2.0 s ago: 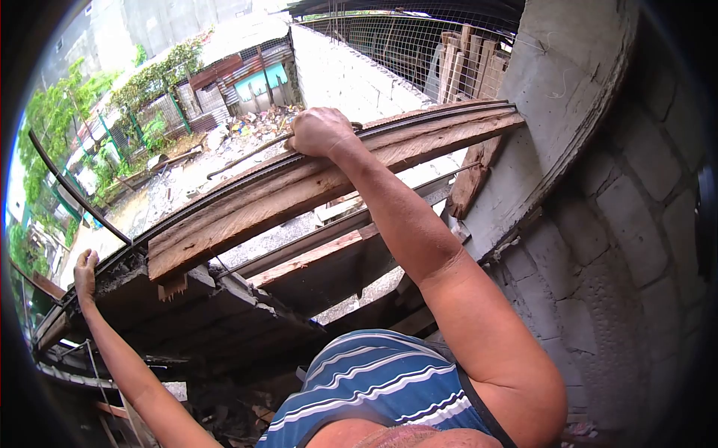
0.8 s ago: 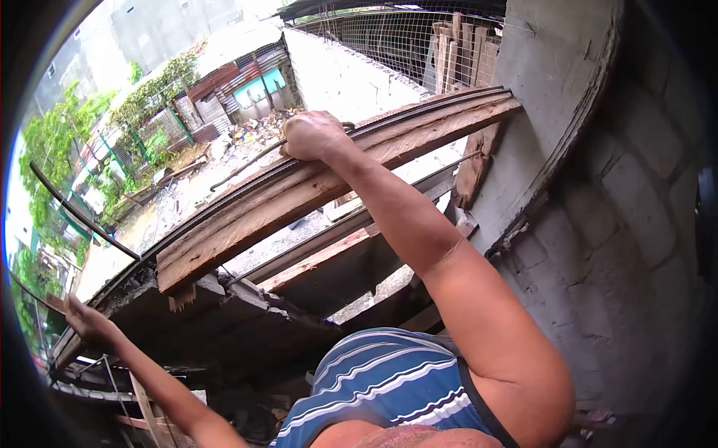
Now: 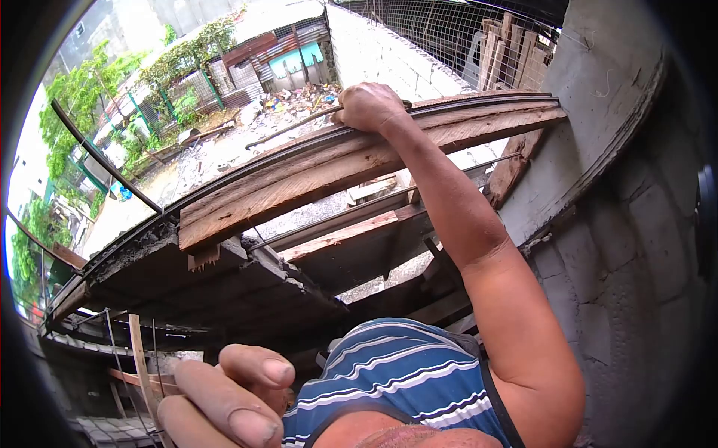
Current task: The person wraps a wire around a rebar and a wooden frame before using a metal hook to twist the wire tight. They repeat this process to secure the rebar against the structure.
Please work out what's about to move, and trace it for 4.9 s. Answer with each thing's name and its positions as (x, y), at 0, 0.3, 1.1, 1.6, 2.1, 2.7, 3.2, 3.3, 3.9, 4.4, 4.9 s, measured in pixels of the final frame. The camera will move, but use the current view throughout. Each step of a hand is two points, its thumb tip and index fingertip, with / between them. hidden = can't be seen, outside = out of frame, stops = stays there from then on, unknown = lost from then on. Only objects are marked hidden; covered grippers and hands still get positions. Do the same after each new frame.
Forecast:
left hand: outside (318, 437)/(329, 430) (280, 440)/(320, 412) unknown

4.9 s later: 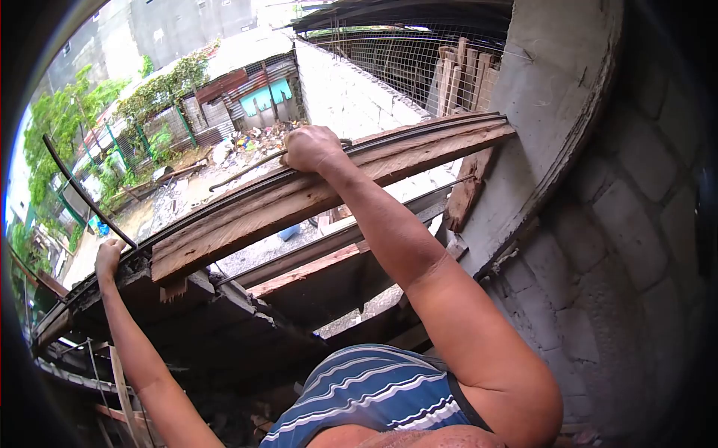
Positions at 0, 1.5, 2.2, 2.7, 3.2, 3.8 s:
metal rod with hooked end: (278, 155) (291, 146) (284, 152) (292, 148) (288, 145) (285, 150)
left hand: (121, 240)/(119, 242) (129, 236)/(126, 236) (121, 241)/(117, 243) (92, 290)/(85, 293) outside (249, 424)/(249, 426)
right hand: (289, 153)/(294, 146) (291, 151)/(307, 141) (283, 156)/(298, 148) (295, 149)/(309, 144) (294, 146)/(311, 140) (289, 151)/(307, 146)

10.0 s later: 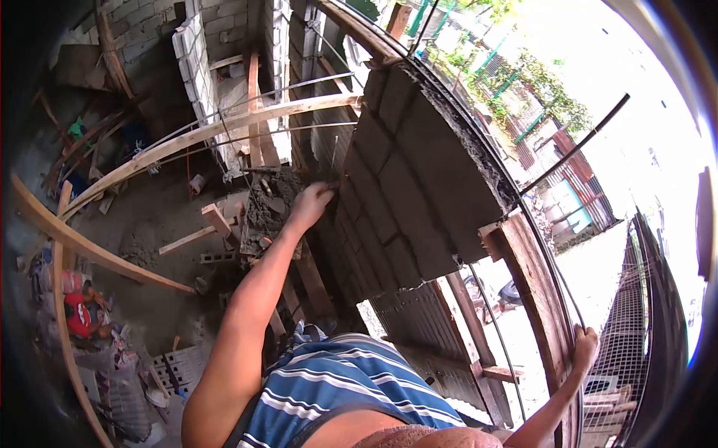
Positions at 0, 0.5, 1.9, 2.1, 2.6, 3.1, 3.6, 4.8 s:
left hand: (330, 193)/(326, 188) (512, 147)/(495, 129) (499, 145)/(492, 141) (498, 143)/(491, 139) (496, 141)/(487, 135) (496, 142)/(484, 133) (496, 139)/(482, 132) (505, 145)/(487, 138)

